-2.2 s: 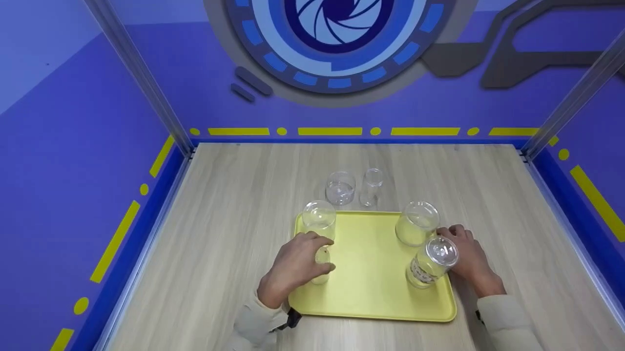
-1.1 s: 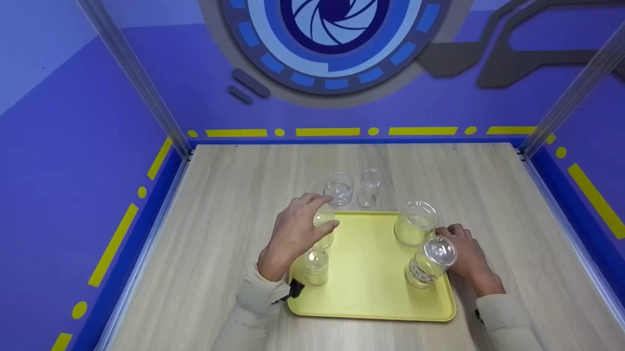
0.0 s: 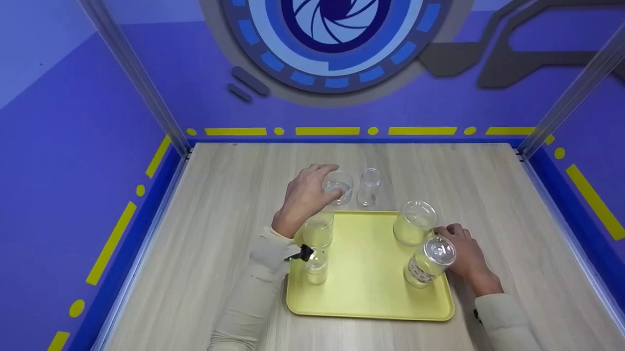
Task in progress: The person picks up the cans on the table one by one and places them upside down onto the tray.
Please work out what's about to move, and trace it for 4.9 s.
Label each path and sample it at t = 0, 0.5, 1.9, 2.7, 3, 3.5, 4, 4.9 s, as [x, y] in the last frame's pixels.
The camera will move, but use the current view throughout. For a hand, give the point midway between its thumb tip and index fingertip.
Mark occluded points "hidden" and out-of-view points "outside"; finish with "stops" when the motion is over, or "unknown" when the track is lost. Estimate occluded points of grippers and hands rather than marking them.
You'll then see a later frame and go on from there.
left hand: [344, 182] [350, 172] [357, 174] [352, 180] stops

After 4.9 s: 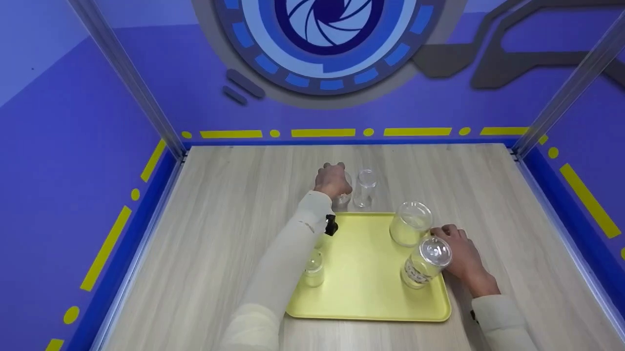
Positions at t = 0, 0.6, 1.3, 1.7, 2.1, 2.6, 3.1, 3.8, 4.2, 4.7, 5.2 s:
wide clear plastic can: [337, 190] [337, 185] [339, 176] [342, 169] [347, 165] [353, 168] [351, 177] [342, 188] [340, 192] [337, 197] [341, 204]
left hand: [349, 184] [349, 177] [349, 167] [346, 160] [348, 156] [348, 159] [342, 169] [330, 182] [331, 187] [328, 192] [332, 198]
right hand: [433, 242] [432, 242] [432, 241] [432, 242] [432, 242] [431, 242] [432, 242] [432, 242] [431, 242] [434, 242] [456, 221]

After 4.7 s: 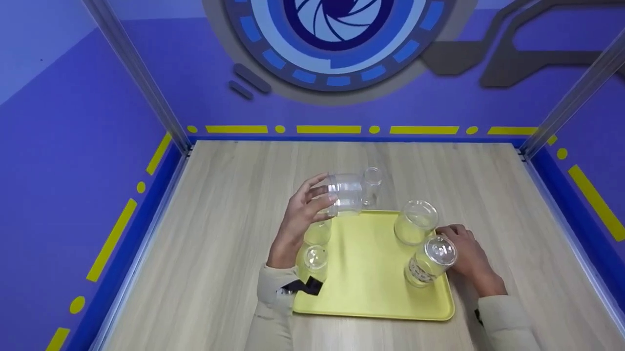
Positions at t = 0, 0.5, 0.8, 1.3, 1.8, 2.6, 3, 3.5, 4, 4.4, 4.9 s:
wide clear plastic can: [343, 194] [347, 201] [347, 201] [352, 203] [357, 206] [359, 208] [362, 210] [362, 211] [364, 212] [367, 210] [374, 210]
left hand: [334, 189] [337, 195] [337, 196] [341, 197] [344, 199] [348, 201] [351, 203] [351, 204] [347, 203] [329, 198] [303, 199]
right hand: [438, 241] [461, 220] [462, 212] [450, 205] [414, 211] [379, 208] [377, 208] [376, 208] [376, 208] [380, 208] [387, 208]

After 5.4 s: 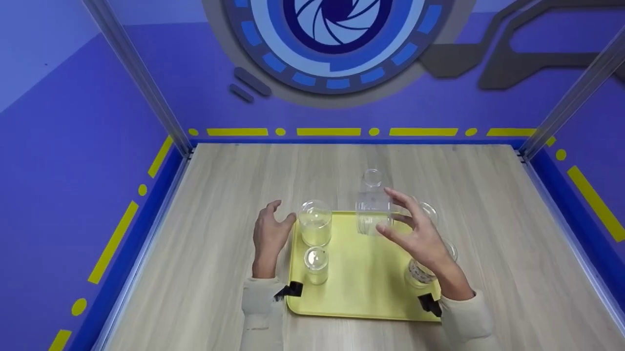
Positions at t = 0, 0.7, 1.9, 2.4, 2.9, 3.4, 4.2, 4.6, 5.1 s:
wide clear plastic can: [375, 214] [375, 221] [375, 233] [372, 245] [368, 260] [366, 265] stops
left hand: [291, 210] [294, 224] [298, 230] stops
right hand: [386, 212] [377, 219] [372, 234] [368, 244] [364, 255] [362, 263] [359, 270] stops

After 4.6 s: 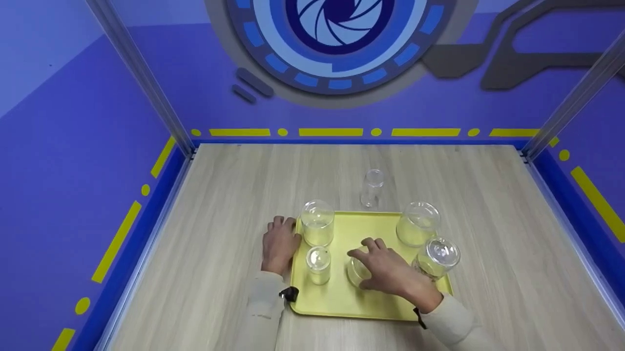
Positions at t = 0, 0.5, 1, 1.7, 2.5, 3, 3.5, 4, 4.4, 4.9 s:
right hand: [360, 272] [359, 275] [357, 275] [358, 270] [363, 241] [368, 227] [372, 208] [373, 196] [375, 190] [376, 181]

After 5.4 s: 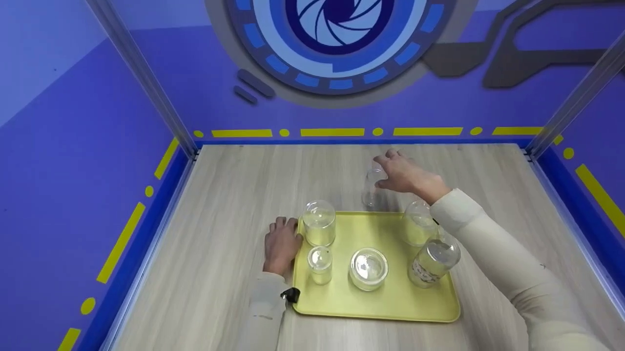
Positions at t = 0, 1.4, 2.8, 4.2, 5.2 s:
slim clear plastic can: [374, 188] [374, 188] [372, 188] [366, 187] [361, 181]

